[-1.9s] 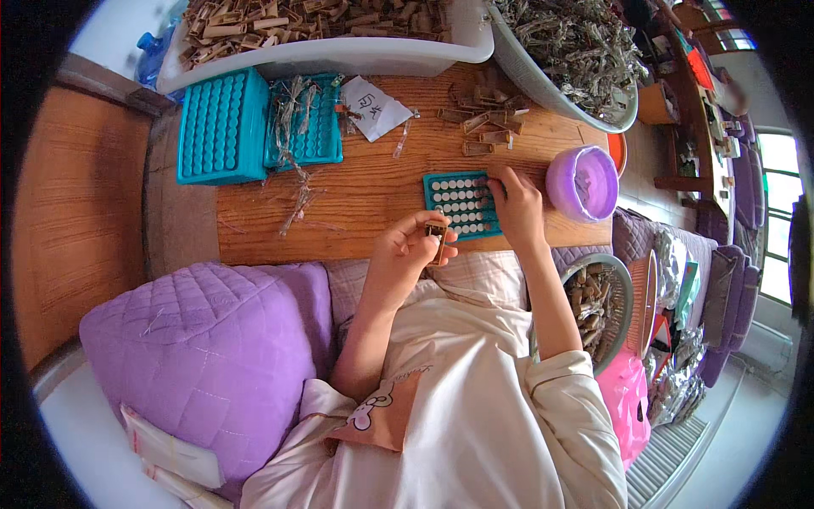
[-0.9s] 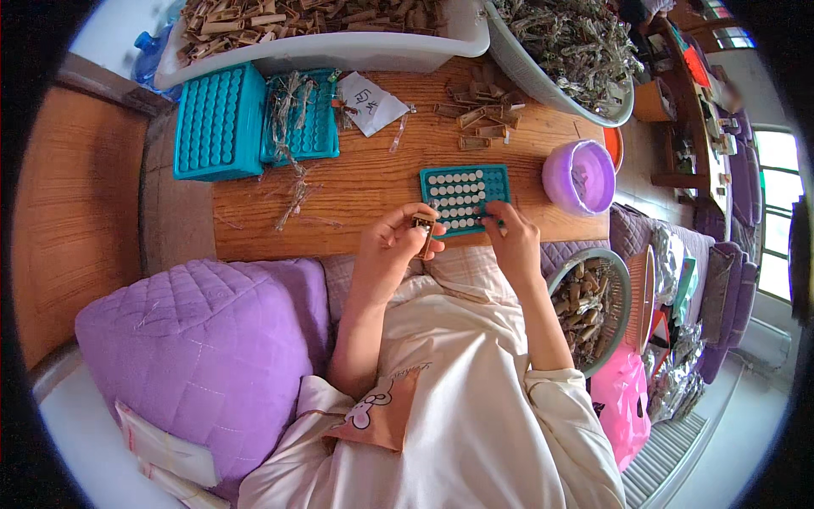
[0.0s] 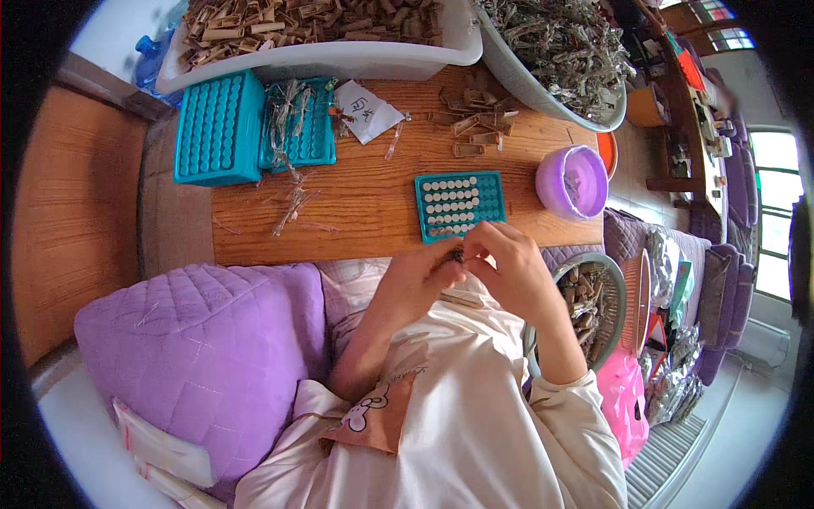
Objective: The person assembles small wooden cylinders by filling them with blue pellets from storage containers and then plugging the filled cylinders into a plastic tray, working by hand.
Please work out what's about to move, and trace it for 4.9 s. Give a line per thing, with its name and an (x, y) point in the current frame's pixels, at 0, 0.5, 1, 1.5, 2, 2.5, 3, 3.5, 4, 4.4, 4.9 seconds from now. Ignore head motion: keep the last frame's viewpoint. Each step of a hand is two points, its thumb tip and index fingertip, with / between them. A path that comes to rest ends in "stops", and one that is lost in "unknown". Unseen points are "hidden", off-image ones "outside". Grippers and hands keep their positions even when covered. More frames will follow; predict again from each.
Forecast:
brown half-cylinder casing: (455, 256) (458, 255) (462, 249) (446, 240) (429, 244) (420, 226) (400, 213) (403, 221) (398, 233) (394, 237) (391, 231)
brown half-cylinder cover: (468, 150) (468, 150) (468, 150) (468, 150) (468, 150) (468, 150) (472, 146) (494, 161) (500, 218) (468, 193) (484, 191)
LED wire light bundle: hidden hidden hidden hidden hidden hidden (421, 254) (421, 256) (423, 258) (431, 260) (440, 262)
left hand: (461, 269)/(466, 247) (459, 270)/(466, 249) (466, 258)/(472, 250) (442, 231)/(461, 231) (417, 212)/(440, 219) (412, 204)/(432, 199) (398, 203)/(417, 189) (394, 210)/(418, 191) (391, 243)/(392, 196) (395, 252)/(373, 187) (387, 240)/(380, 187)
right hand: (473, 262)/(475, 246) (470, 264)/(450, 234) (473, 258)/(454, 234) (450, 242)/(444, 218) (430, 214)/(425, 205) (435, 184)/(416, 190) (480, 162)/(479, 149) (486, 178)/(489, 161) (465, 231)/(473, 203) (451, 208)/(467, 186) (461, 211)/(477, 182)

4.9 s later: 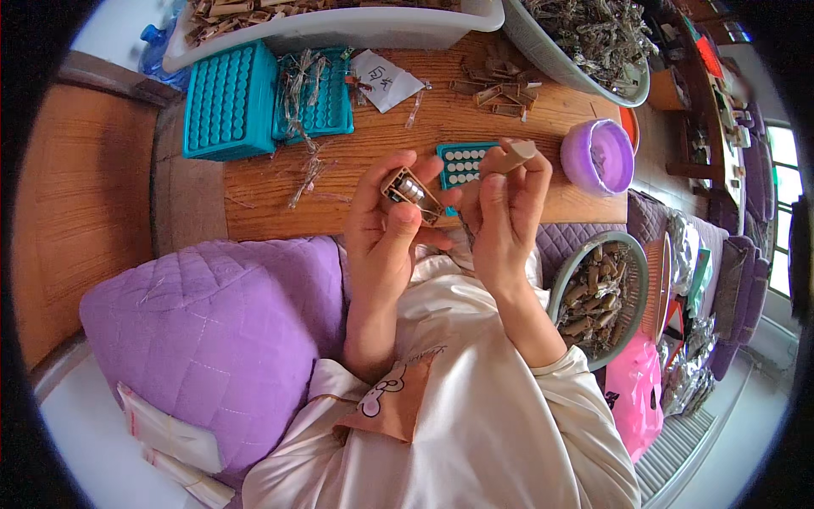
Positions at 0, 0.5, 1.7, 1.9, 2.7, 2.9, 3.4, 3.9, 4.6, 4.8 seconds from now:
brown half-cylinder casing: (413, 196) (417, 194) (439, 191) (431, 192) (437, 200) (409, 198) (438, 193) (453, 195) (489, 216) (493, 223)
brown half-cylinder cover: (510, 158) (463, 155) (458, 192) (447, 200) (448, 202) (417, 196) (441, 189) (458, 192) (495, 216) (499, 222)
LED wire light bundle: (466, 230) hidden (384, 170) (383, 172) (420, 165) (437, 182) (473, 221) (473, 233) (485, 268) (487, 279)
small clear plastic tab: hidden hidden hidden hidden hidden hidden hidden (608, 142) (506, 183) (505, 196)
left hand: (409, 205)/(400, 151) (401, 200)/(396, 151) (446, 211)/(439, 165) (454, 222)/(433, 163) (443, 221)/(458, 188) (396, 204)/(434, 179) (416, 193)/(439, 163) (423, 188)/(452, 165) (464, 199)/(495, 195) (467, 201)/(504, 199)
right hand: (487, 178)/(503, 148) (457, 175)/(457, 147) (454, 213)/(462, 188) (447, 219)/(458, 194) (442, 239)/(444, 206) (577, 169)/(572, 162) (589, 150)/(583, 140) (614, 152)/(607, 147) (524, 188)/(521, 175) (520, 194)/(520, 184)

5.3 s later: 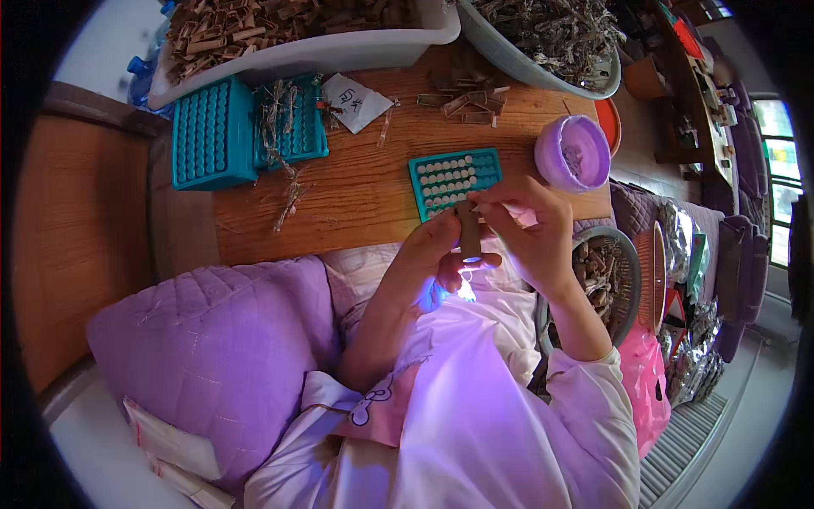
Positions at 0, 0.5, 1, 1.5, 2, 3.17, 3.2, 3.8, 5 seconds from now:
brown half-cylinder casing: hidden hidden hidden hidden hidden (339, 63) (349, 62) (416, 138) (498, 186)
LED wire light bundle: hidden hidden hidden hidden hidden hidden hidden outside (565, 168)
left hand: (444, 216)/(479, 209) (455, 211)/(484, 205) (471, 219)/(489, 207) (326, 41)/(319, 37) (296, 26)/(297, 27) (368, 46)/(350, 46) (372, 49)/(354, 49) (401, 97)/(426, 100) (500, 184)/(508, 180)
right hand: (489, 206)/(489, 199) (493, 203)/(494, 196) (498, 216)/(496, 207) (610, 273)/(606, 268) (637, 184)/(633, 173) unknown

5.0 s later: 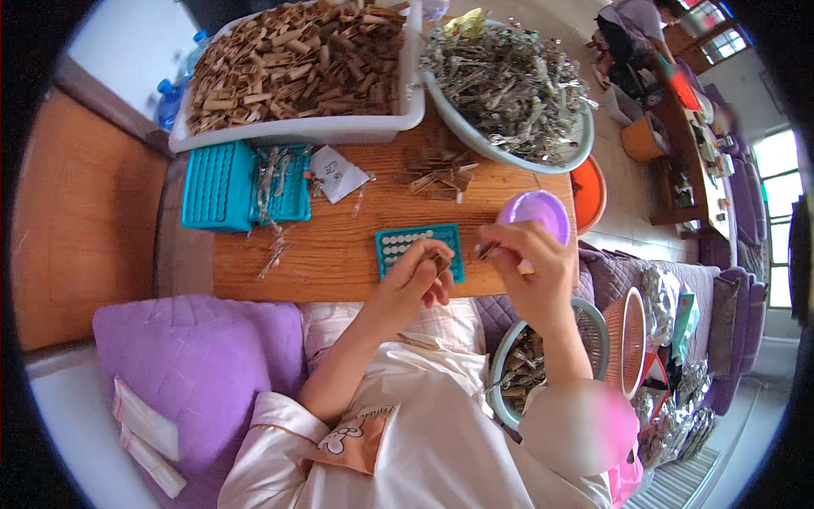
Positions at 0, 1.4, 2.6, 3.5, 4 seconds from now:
brown half-cylinder casing: (436, 263) (408, 283) (411, 277) (388, 271) (389, 291)
LED wire light bundle: (488, 251) (418, 288) (418, 289) (394, 276) hidden
left hand: (435, 262)/(449, 258) (407, 300)/(405, 262) (413, 279)/(414, 252) (375, 272)/(380, 250) (391, 293)/(387, 269)
right hand: (501, 248)/(492, 230) (429, 296)/(436, 288) (431, 294)/(434, 270) (407, 293)/(408, 231) (395, 295)/(393, 255)

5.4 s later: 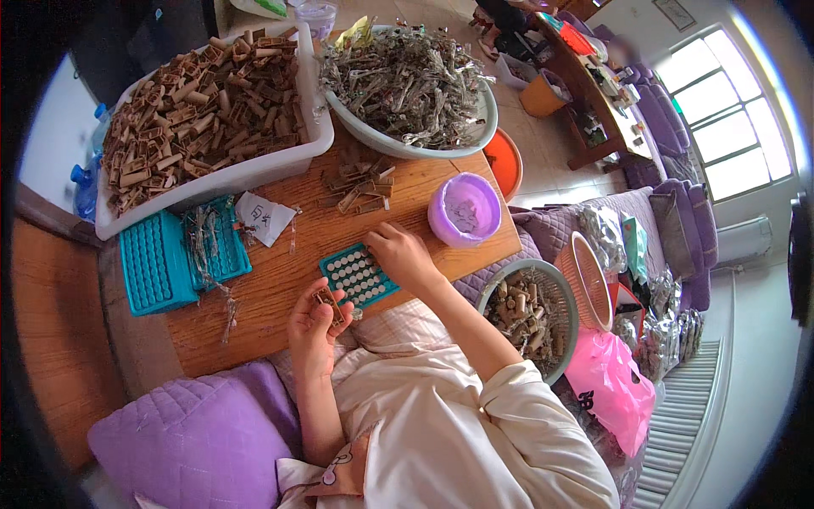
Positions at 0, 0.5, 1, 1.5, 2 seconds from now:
right hand: (378, 249)/(371, 242) (352, 302)/(351, 296) (369, 300)/(360, 290) (377, 260)/(376, 250) (377, 269)/(378, 266)

